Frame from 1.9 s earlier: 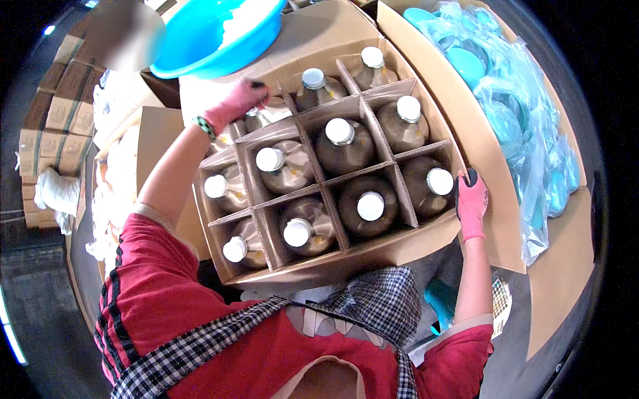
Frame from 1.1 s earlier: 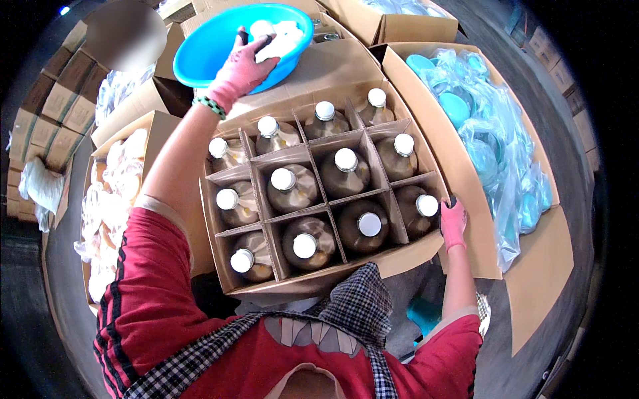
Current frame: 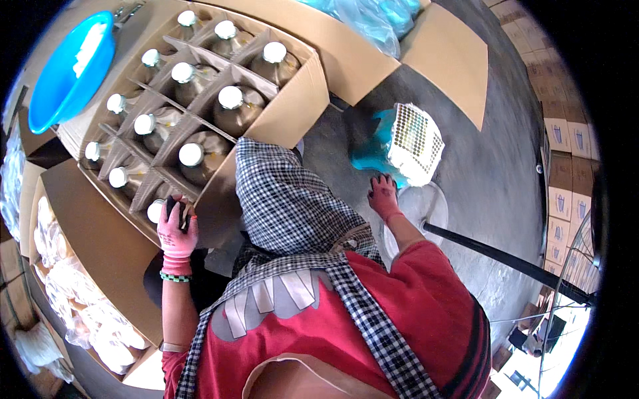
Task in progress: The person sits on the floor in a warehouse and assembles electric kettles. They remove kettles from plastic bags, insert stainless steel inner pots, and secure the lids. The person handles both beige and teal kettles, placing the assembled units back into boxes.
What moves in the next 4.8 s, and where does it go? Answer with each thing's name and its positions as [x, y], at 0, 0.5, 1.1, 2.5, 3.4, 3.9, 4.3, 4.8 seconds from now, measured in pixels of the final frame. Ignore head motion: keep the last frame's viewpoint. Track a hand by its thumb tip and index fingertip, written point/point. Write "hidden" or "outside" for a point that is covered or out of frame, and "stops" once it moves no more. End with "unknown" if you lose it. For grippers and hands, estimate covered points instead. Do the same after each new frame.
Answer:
teal plastic stool: [379, 152] [377, 144] [386, 139] [386, 133] [393, 135] stops
sheet of round gold stickers: [416, 142] [416, 142] [416, 142] [428, 134] [435, 134] stops
left hand: [191, 215]/[183, 202] [191, 210]/[186, 196] [182, 212]/[174, 202] [178, 212]/[173, 200] stops
right hand: [370, 191]/[374, 178] [370, 160]/[368, 151] [380, 151]/[380, 146] [387, 145]/[386, 137] [410, 150]/[420, 140] [403, 133]/[420, 136] [412, 137]/[416, 141] [406, 137]/[412, 136]

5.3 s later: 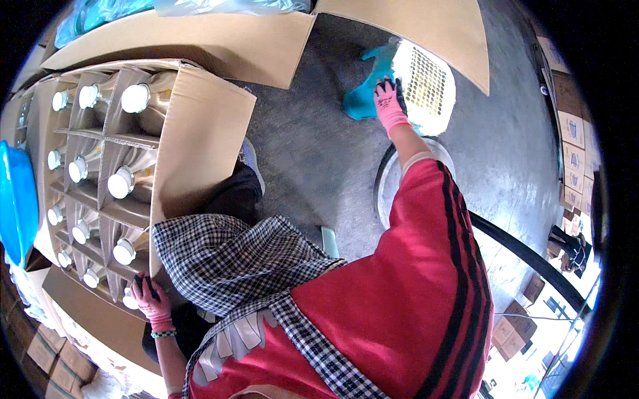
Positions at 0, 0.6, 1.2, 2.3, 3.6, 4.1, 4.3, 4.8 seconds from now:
teal plastic stool: [373, 88] [401, 86] [411, 107] stops
sheet of round gold stickers: [426, 86] [450, 91] [455, 87] stops
left hand: [152, 283]/[145, 275] [156, 281]/[146, 274] [176, 272]/[157, 262] [183, 370]/[186, 373] [183, 385]/[183, 387] outside outside unknown
right hand: [379, 100]/[378, 90] [405, 105]/[404, 94] [291, 18]/outside [260, 155]/[259, 107] [188, 268]/[174, 256] [183, 262]/[172, 250] [179, 288]/[166, 272] outside

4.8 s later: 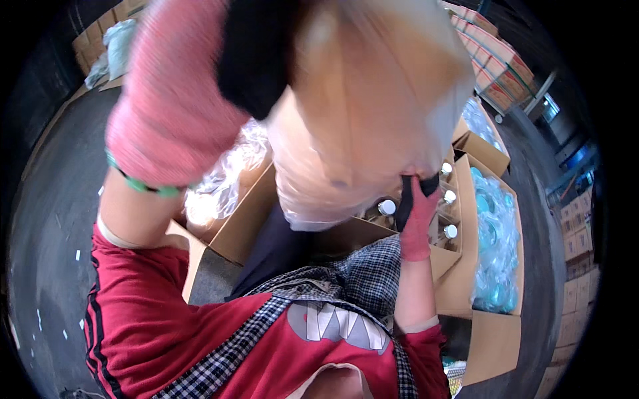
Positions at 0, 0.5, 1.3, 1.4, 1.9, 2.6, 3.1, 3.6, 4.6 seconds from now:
beige kettle body: [359, 115] [417, 208] [377, 239] [351, 236] [379, 266] [386, 255] [374, 237] [409, 178] [372, 222]
beige screw-on base with black center: hidden hidden hidden hidden hidden [313, 214] [322, 208] [347, 197] [391, 178]
clear plastic bag: [359, 125] [417, 214] [322, 275] [369, 305] [331, 232] [358, 218] [317, 231] [328, 248] [304, 265]
left hand: [338, 4]/outside [330, 267]/[342, 222] [305, 209]/[320, 208] [328, 179]/[341, 179] [371, 202]/[387, 204] [346, 270]/[372, 238] [284, 214]/[283, 204] [321, 301]/[338, 297] [389, 219]/[401, 195]
right hand: [404, 168]/[414, 157] [439, 211]/[439, 199] [386, 259]/[381, 254] [379, 267]/[374, 263] [373, 338]/[418, 287] [379, 303]/[404, 263] [418, 264]/[424, 238] [375, 242]/[393, 231] [425, 181]/[408, 177]

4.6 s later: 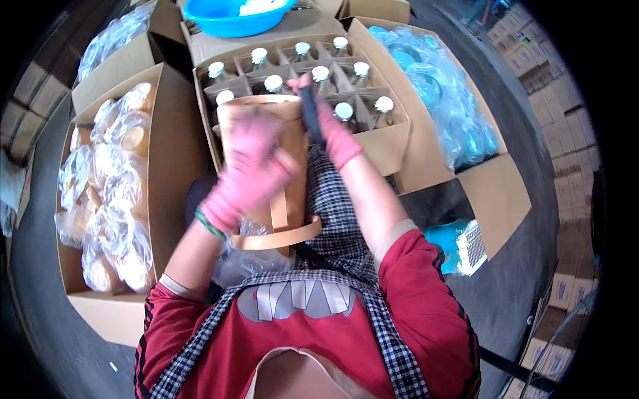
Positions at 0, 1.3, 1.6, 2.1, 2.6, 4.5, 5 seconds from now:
beige kettle body: [270, 175] [260, 175] [255, 172] [237, 209] [237, 209] [237, 209] [235, 170]
beige screw-on base with black center: [262, 106] [256, 112] [249, 109] [267, 90] [226, 105] [149, 118] [147, 122]
silver inner liner: [344, 119] [344, 119] [344, 119] [344, 119] [344, 119] [226, 27] [224, 62]
left hand: [289, 155]/[283, 119] [206, 96]/[225, 96] [211, 99]/[224, 99] [261, 163]/[236, 106] [249, 168]/[185, 134] [171, 84]/[175, 77] [152, 117]/[173, 89]
right hand: [307, 79]/[288, 85] [293, 98]/[286, 94] [290, 89]/[281, 91] [379, 35]/[315, 22] [266, 107]/[269, 94] [341, 65]/[329, 67] [303, 65]/[285, 72]

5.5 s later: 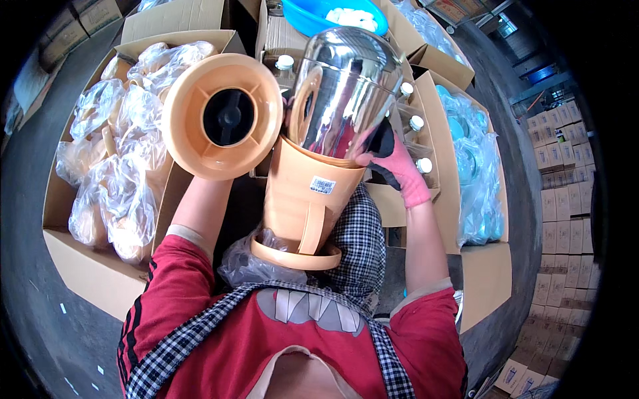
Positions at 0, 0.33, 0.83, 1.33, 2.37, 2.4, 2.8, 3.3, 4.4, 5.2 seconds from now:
beige kettle body: [310, 202] [315, 204] [316, 206] [318, 199] [314, 193] [316, 195] [327, 200] [315, 194] [302, 202] [304, 208]
beige screw-on base with black center: [225, 117] [236, 141] [227, 148] [340, 98] [324, 130] [326, 132] [346, 140] [312, 136] [307, 141] [324, 155]
silver inner liner: [341, 95] [338, 112] [319, 148] [327, 155] hidden hidden hidden hidden hidden hidden
left hand: [222, 103]/[261, 88] [238, 106]/[276, 96] [247, 110]/[289, 106] [298, 122]/[295, 55] [291, 92]/[303, 99] [291, 94]/[296, 94] [310, 118]/[304, 102] [278, 102]/[287, 102] [282, 112]/[288, 120] [288, 113]/[298, 119]
right hand: [372, 137]/[361, 117] [368, 120]/[385, 90] [323, 167]/[330, 140] [414, 86]/[374, 81] [384, 143]/[366, 133] [394, 139]/[372, 133] [398, 124]/[373, 117] [370, 135]/[346, 126] [355, 145]/[343, 140] [361, 150]/[352, 140]

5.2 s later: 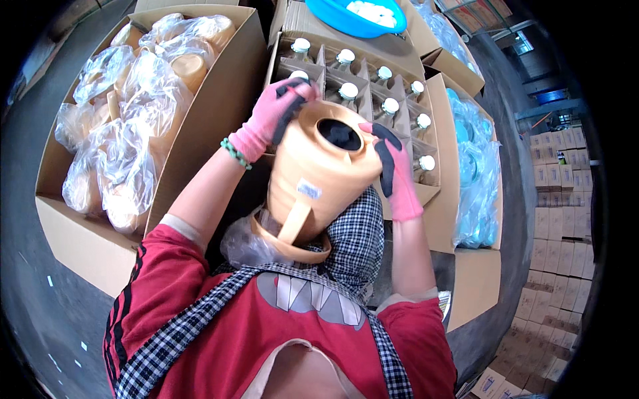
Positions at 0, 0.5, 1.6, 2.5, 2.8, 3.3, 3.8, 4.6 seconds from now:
beige kettle body: [315, 185] [321, 191] [318, 187] [316, 186] [324, 181] [358, 183] [318, 180] [312, 230]
beige screw-on base with black center: [336, 137] [352, 159] [349, 157] [343, 146] [349, 148] [420, 149] [354, 127] hidden
clear plastic bag: [245, 246] [245, 246] [245, 246] [245, 246] [245, 246] [226, 219] [167, 52] [350, 119]
left hand: [306, 91]/[314, 99] [315, 107]/[338, 123] [317, 104]/[337, 120] [306, 99]/[331, 115] [305, 105]/[323, 116] [164, 206]/[166, 201] [121, 134]/[103, 110] [211, 184]/[227, 98]
right hand: [373, 137]/[365, 126] [353, 152]/[360, 155] [340, 148]/[352, 147] [367, 168]/[376, 156] [298, 236]/[298, 234] [356, 228]/[349, 229] [311, 223]/[310, 224] [275, 203]/[261, 183]

